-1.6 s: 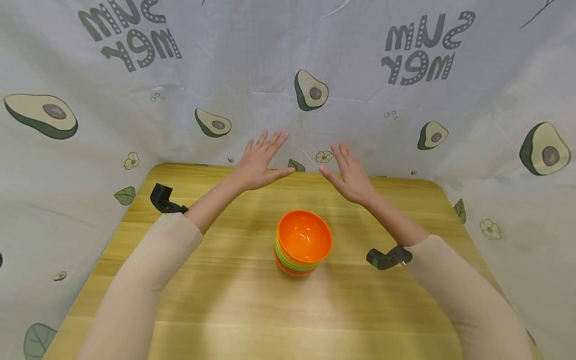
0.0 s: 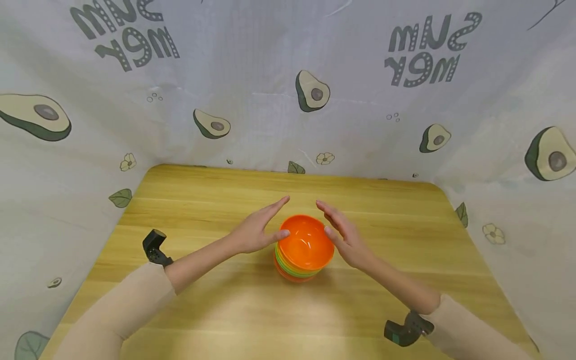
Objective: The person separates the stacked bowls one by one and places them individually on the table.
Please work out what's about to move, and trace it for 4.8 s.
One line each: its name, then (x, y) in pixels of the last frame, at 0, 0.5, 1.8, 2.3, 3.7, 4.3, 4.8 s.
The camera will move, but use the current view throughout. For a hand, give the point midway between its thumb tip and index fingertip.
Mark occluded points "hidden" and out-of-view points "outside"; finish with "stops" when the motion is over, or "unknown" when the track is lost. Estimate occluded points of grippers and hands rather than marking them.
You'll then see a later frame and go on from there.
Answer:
left hand: (300, 214) (302, 234) (306, 240) stops
right hand: (332, 217) (329, 228) (322, 245) (320, 245) (321, 244) (321, 244) (327, 234)

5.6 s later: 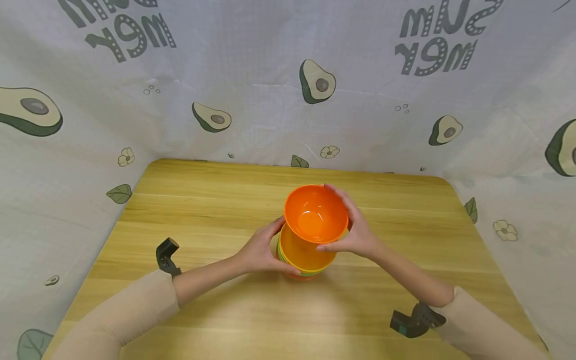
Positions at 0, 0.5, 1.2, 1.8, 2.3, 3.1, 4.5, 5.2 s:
orange plastic bowl: (316, 214) (313, 197) (312, 177) (298, 174) (291, 177) (286, 184) (287, 189) (287, 189)
right hand: (332, 216) (329, 198) (327, 179) (312, 176) (304, 179) (299, 185) (314, 182) (322, 188)

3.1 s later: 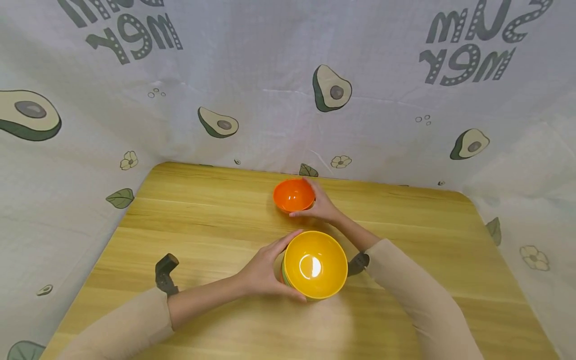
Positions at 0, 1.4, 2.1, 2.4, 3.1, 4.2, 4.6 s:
right hand: (308, 195) (324, 194) (333, 203) (331, 216) (338, 242) (333, 267) (332, 267)

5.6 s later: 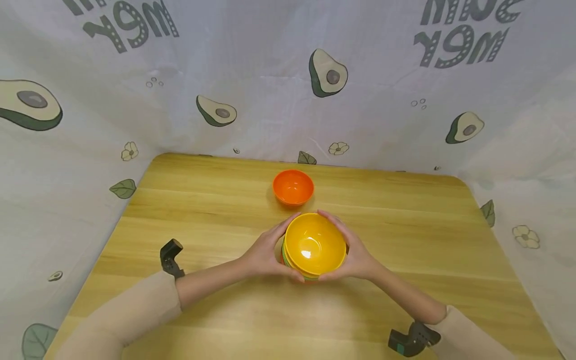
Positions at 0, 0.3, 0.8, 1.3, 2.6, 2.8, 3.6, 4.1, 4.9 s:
yellow plastic bowl: (316, 244) (318, 238) (328, 217) (333, 204) (344, 187) (341, 187) (336, 188) stops
right hand: (331, 245) (333, 238) (342, 217) (347, 204) (359, 186) (357, 186) (351, 187) (350, 190) (363, 187)

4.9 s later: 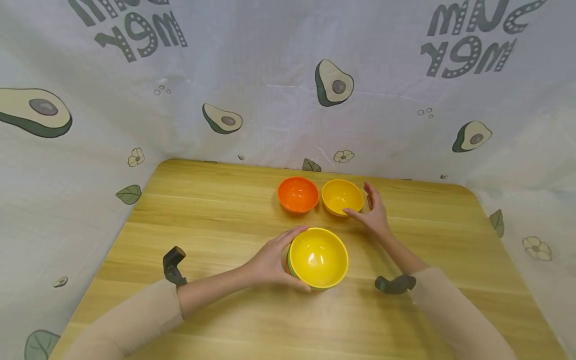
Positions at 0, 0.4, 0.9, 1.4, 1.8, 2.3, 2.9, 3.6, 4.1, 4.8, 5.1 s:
right hand: (368, 195) (379, 193) (374, 194) (363, 220) (353, 235) (345, 239) (337, 252) (331, 259) stops

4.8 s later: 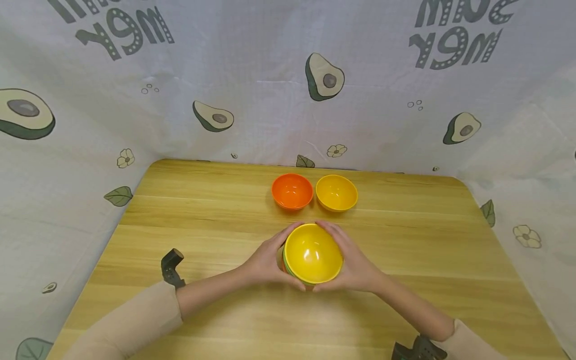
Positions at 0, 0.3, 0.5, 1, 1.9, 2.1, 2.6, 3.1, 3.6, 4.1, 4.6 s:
yellow plastic bowl: (314, 253) (314, 253) (314, 254) (315, 253) (319, 248) (325, 244) (343, 231) (361, 222) (376, 212) (390, 205) (387, 199)
right hand: (325, 256) (325, 255) (326, 255) (326, 257) (331, 251) (339, 247) (357, 233) (375, 225) (391, 214) (404, 205) (402, 198)

